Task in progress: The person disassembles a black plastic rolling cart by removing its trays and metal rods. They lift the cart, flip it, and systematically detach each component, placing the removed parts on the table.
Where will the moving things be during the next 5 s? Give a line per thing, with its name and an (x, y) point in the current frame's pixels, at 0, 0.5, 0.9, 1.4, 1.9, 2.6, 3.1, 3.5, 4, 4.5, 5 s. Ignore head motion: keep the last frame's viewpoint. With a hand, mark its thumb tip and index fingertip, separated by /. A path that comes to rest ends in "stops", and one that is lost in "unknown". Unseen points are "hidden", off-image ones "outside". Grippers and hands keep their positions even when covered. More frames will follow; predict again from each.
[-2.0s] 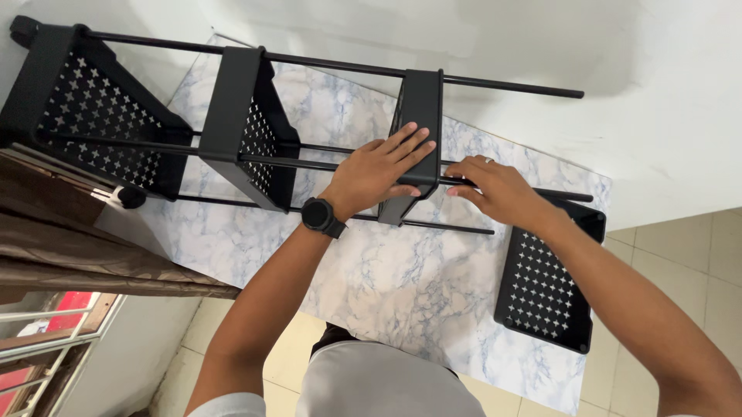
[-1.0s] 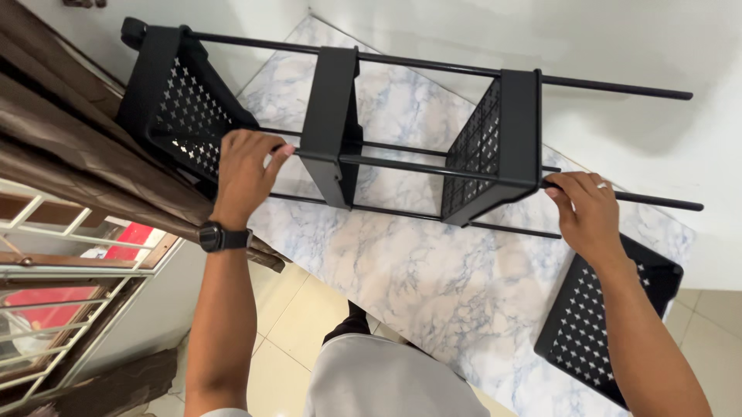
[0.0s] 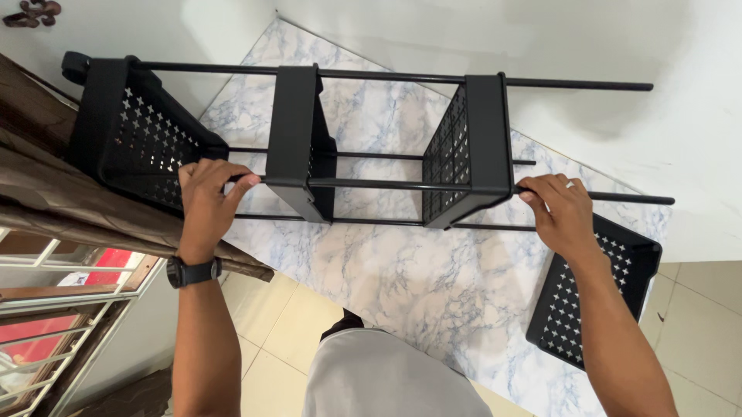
black plastic rolling cart: (301, 141) (304, 140) (294, 143) (301, 137) (304, 136) (304, 139) (323, 138) (332, 143) (331, 146) (332, 140) (328, 139)
black metal rod: (595, 195) (603, 197) (590, 206) (594, 203) (598, 207) (604, 207) (619, 209) (618, 211) (615, 209) (617, 215) (641, 271)
left hand: (259, 179)/(249, 177) (259, 164)/(250, 162) (213, 168)/(204, 158) (18, 150)/outside (66, 83)/(61, 94) (373, 183)/(365, 165) (423, 200)/(403, 189) (424, 198)/(401, 187) (426, 195)/(401, 186) (426, 194)/(405, 183) (422, 194)/(397, 187)
right hand: (520, 192)/(522, 184) (531, 184)/(536, 198) (514, 212)/(515, 194) (516, 204)/(518, 189) (523, 206)/(525, 190) (530, 201)/(528, 193) (535, 207)/(533, 195) (541, 214)/(540, 197) (546, 211)/(545, 198) (592, 216)/(594, 200) (601, 313)/(602, 291)

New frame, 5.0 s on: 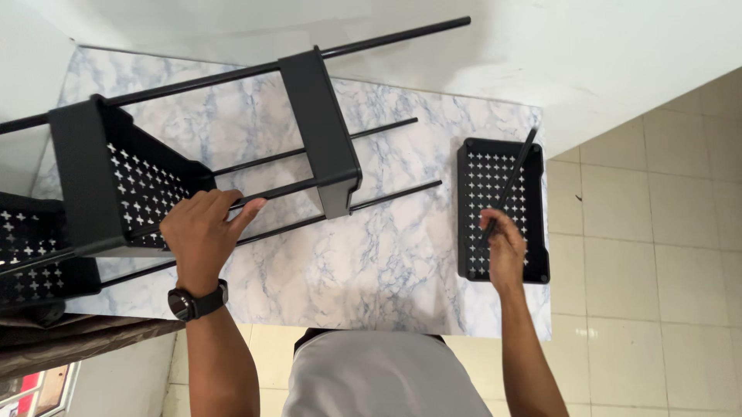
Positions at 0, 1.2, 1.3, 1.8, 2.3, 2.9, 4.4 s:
black plastic rolling cart: (116, 185) (122, 192) (115, 190) (134, 177) (128, 181) (131, 193) (178, 185)
black metal rod: (510, 183) (512, 215) hidden hidden hidden hidden hidden
left hand: (263, 199)/(235, 202) (269, 193)/(243, 193) (265, 196)/(243, 188) (119, 145)/(47, 118) (125, 151)/(55, 114) (169, 224)/(90, 209) (226, 267)/(170, 271)
right hand: (494, 233)/(487, 214) (490, 222)/(493, 219) (464, 216)/(465, 212) (379, 70)/(361, 85) (321, 72)/(319, 77) (376, 143)/(378, 141) (367, 233)/(368, 231)

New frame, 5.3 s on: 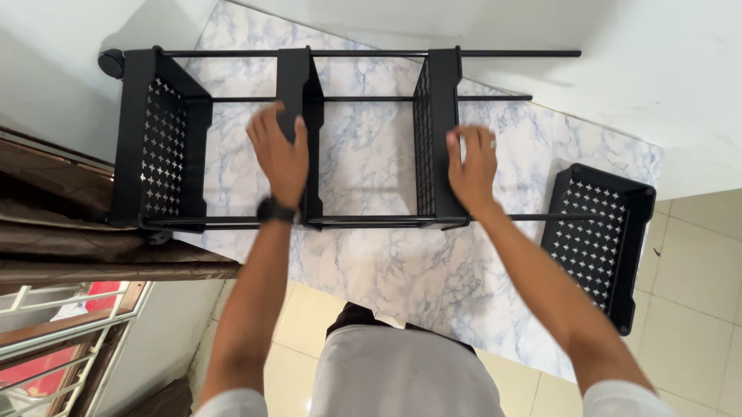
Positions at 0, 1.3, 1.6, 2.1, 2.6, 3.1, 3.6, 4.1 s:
black metal rod: (537, 217) (536, 210) (533, 214) (529, 215) (520, 218) stops
left hand: (300, 121)/(280, 106) (307, 93)/(276, 68) (309, 89)/(291, 65) (464, 125)/(423, 91) (446, 131)/(419, 91) stops
right hand: (452, 138)/(456, 136) (472, 201)/(473, 187) (476, 221)/(477, 209) (471, 221)/(472, 215) (466, 227)/(468, 213) (460, 214)/(463, 223) (457, 220)/(456, 216) (469, 224)/(469, 213)

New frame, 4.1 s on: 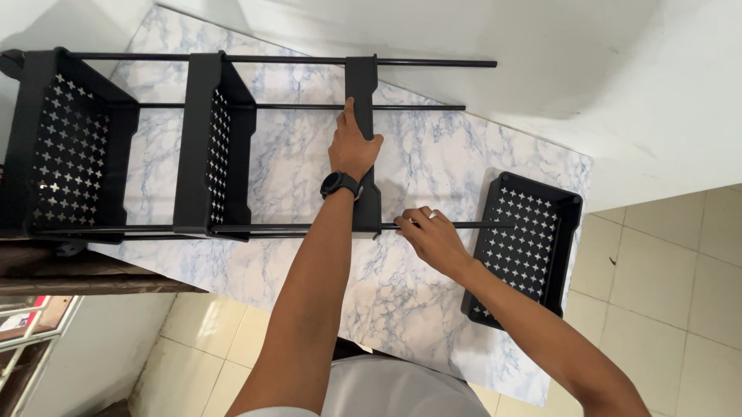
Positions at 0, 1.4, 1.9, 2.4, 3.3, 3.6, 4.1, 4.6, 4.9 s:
black metal rod: (448, 225) (442, 224) (439, 225) (439, 225) (442, 222) (441, 223) (442, 222) (440, 222) (482, 229)
right hand: (399, 235)/(399, 224) (385, 241)/(385, 222) (385, 223)/(390, 233) (385, 231)/(382, 223) (396, 224)/(392, 215) (394, 224)/(393, 221) (401, 231)/(396, 219) (406, 230)/(406, 223) (471, 230)/(467, 224)

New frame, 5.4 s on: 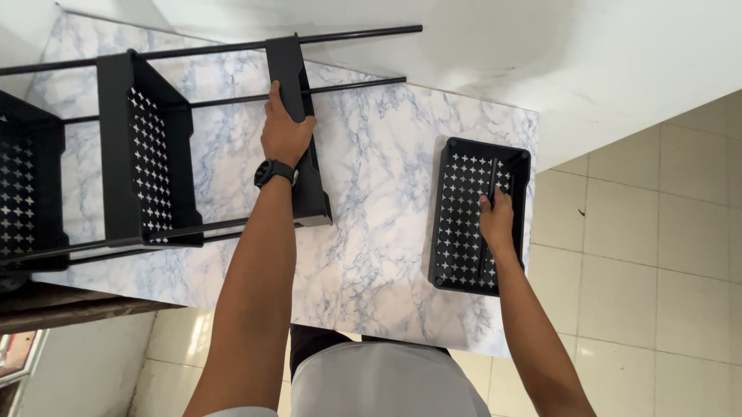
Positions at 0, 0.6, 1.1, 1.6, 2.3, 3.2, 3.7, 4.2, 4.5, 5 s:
black plastic rolling cart: (144, 153) (148, 164) (160, 150) (151, 146) (133, 137) (118, 119) (119, 109) (118, 126) (129, 128) (127, 140)
left hand: (310, 121)/(272, 81) (296, 109)/(270, 96) (182, 156)/(161, 138) (178, 164)/(142, 143) (168, 173)/(130, 144) (171, 195)/(122, 161) (162, 181)/(117, 157) (164, 201)/(113, 189) (172, 198)/(128, 188) (179, 205)/(147, 206)
right hand: (484, 198)/(491, 186) (395, 170)/(398, 160) (332, 146)/(342, 132) (333, 136)/(335, 149) (355, 146)/(347, 167) (383, 187)/(370, 213) (345, 175)/(331, 175) (338, 174)/(330, 171) (330, 172)/(328, 160) (322, 172)/(324, 164)

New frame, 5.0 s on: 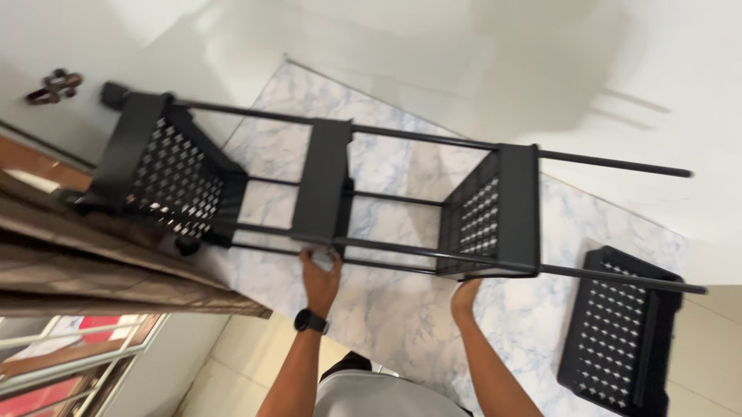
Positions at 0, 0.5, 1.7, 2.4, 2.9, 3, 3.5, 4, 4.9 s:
black plastic rolling cart: (325, 191) (322, 184) (343, 183) (343, 181) (345, 180) (342, 178) (337, 172) stops
black metal rod: (623, 279) (623, 279) (618, 263) (620, 263) (632, 261) (629, 257) (625, 226) stops
left hand: (338, 255)/(310, 247) (345, 265)/(318, 262) (539, 202)/(527, 159) (540, 202)/(527, 161) (542, 198)/(533, 160) (540, 195)/(534, 161) (536, 173)/(529, 143) (539, 168)/(533, 142) (538, 166)/(528, 136)
right hand: (476, 263)/(475, 253) (482, 286)/(481, 280) (548, 251)/(544, 256) (546, 253)/(543, 251) (550, 251)/(561, 241) (547, 249)/(556, 240) (552, 219)/(550, 217) (555, 230)/(563, 216) (556, 224)/(563, 212)

